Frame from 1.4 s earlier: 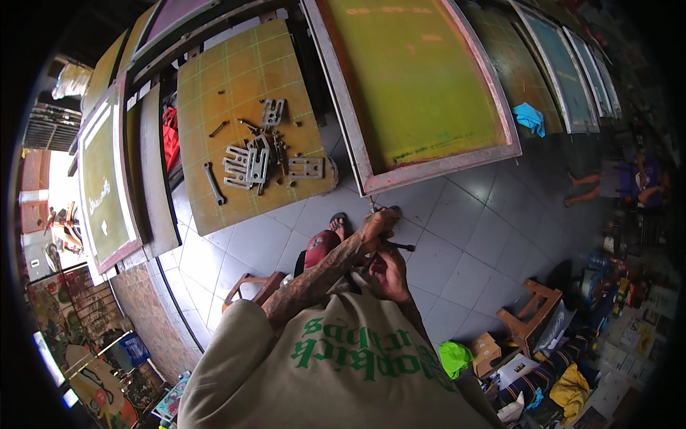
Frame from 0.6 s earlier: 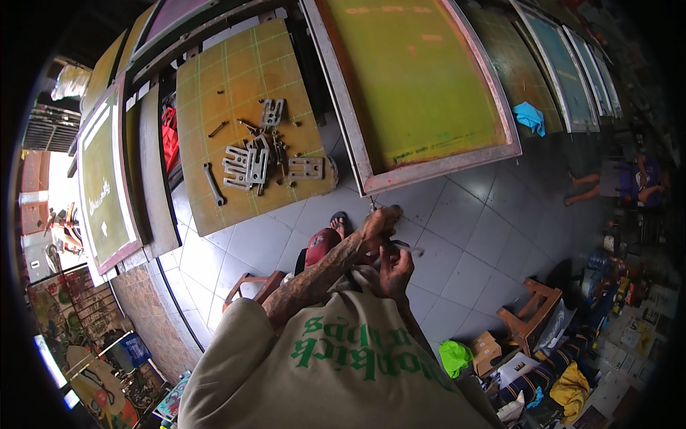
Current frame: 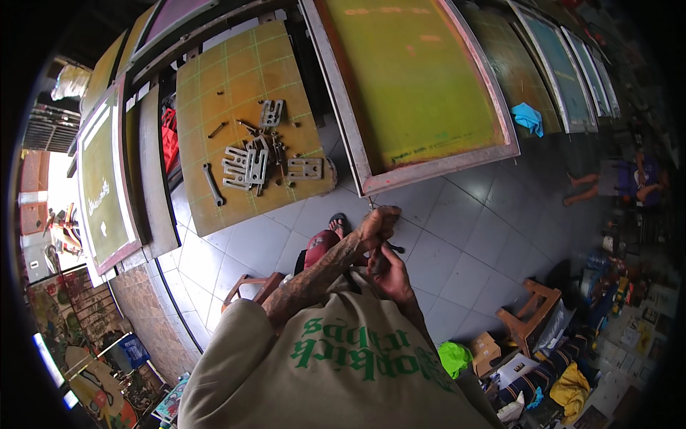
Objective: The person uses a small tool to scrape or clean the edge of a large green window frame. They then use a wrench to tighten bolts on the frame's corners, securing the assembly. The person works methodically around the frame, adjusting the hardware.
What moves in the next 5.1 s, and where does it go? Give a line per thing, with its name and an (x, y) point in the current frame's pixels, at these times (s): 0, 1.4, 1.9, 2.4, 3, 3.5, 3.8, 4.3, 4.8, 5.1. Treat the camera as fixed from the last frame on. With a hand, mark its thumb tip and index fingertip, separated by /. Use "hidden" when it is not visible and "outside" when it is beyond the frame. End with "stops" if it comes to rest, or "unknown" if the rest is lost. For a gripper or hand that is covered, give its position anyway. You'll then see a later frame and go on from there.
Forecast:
left hand: (395, 210)/(388, 214) (392, 209)/(390, 214) (394, 209)/(385, 214) (392, 207)/(387, 212) (392, 210)/(381, 213) (388, 208)/(386, 213) (385, 231)/(390, 215) (388, 208)/(388, 214) (387, 221)/(392, 214) (392, 213)/(392, 213)
right hand: (382, 246)/(374, 253) (388, 243)/(381, 248) (403, 246)/(396, 249) (420, 254)/(412, 250) (368, 264)/(363, 264) (361, 262)/(359, 265) (366, 261)/(363, 261) (424, 259)/(422, 252) (357, 271)/(353, 267) (349, 268)/(349, 266)

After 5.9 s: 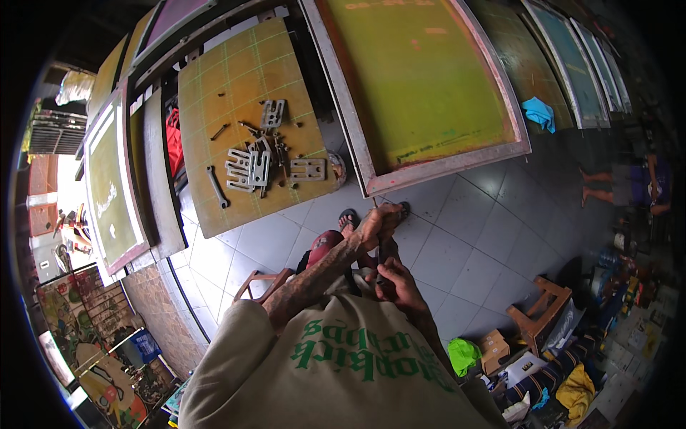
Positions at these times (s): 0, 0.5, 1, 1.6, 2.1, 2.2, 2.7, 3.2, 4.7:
black Y-shaped socket wrench: (383, 249) (384, 243) (386, 249) (394, 246) (393, 252) (390, 255) (385, 244) (386, 248) (386, 228)
left hand: (397, 207)/(389, 213) (392, 207)/(392, 209) (393, 221)/(397, 216) (400, 208)/(395, 215) (400, 207)/(391, 218) (396, 208)/(388, 219) (395, 208)/(393, 216) (390, 216)/(401, 220) (388, 226)/(394, 233)
right hand: (383, 266)/(386, 270) (367, 266)/(373, 243) (372, 261)/(376, 256) (412, 251)/(409, 246) (405, 264)/(407, 259) (389, 270)/(392, 261) (370, 260)/(381, 243) (389, 247)/(385, 246) (376, 203)/(372, 208)

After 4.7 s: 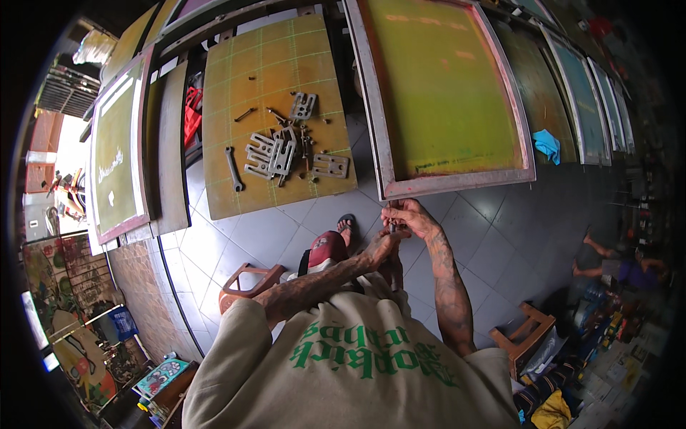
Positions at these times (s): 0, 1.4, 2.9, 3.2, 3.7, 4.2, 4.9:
black Y-shaped socket wrench: (393, 234) (355, 268) (450, 187) (472, 190) (518, 239) (513, 222) (518, 216)
small metal bolt: (389, 207) (299, 157) hidden hidden hidden hidden hidden
small metal bolt: (531, 186) hidden (541, 181) (553, 179) stops
left hand: (395, 232)/(400, 240) (359, 228)/(364, 235) (459, 188)/(459, 189) (481, 198)/(480, 195) (526, 209)/(525, 219) (520, 202)/(515, 204) (522, 199)/(519, 202)
right hand: (388, 208)/(383, 213) (301, 167)/(305, 157) (510, 191)/(513, 195) (518, 193)/(524, 194) (520, 234)/(511, 236) (513, 224)/(509, 211) (516, 213)/(509, 205)

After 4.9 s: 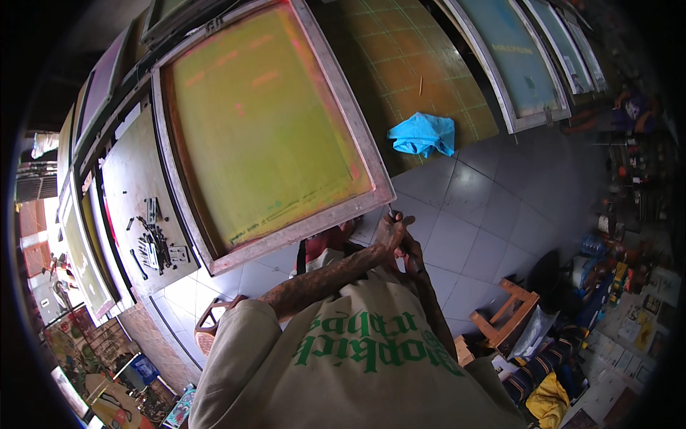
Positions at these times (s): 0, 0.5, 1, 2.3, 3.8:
right hand: (398, 236)/(391, 225) (410, 241)/(427, 231) (402, 244)/(393, 244) (416, 236)/(401, 241) (407, 240)/(408, 229)

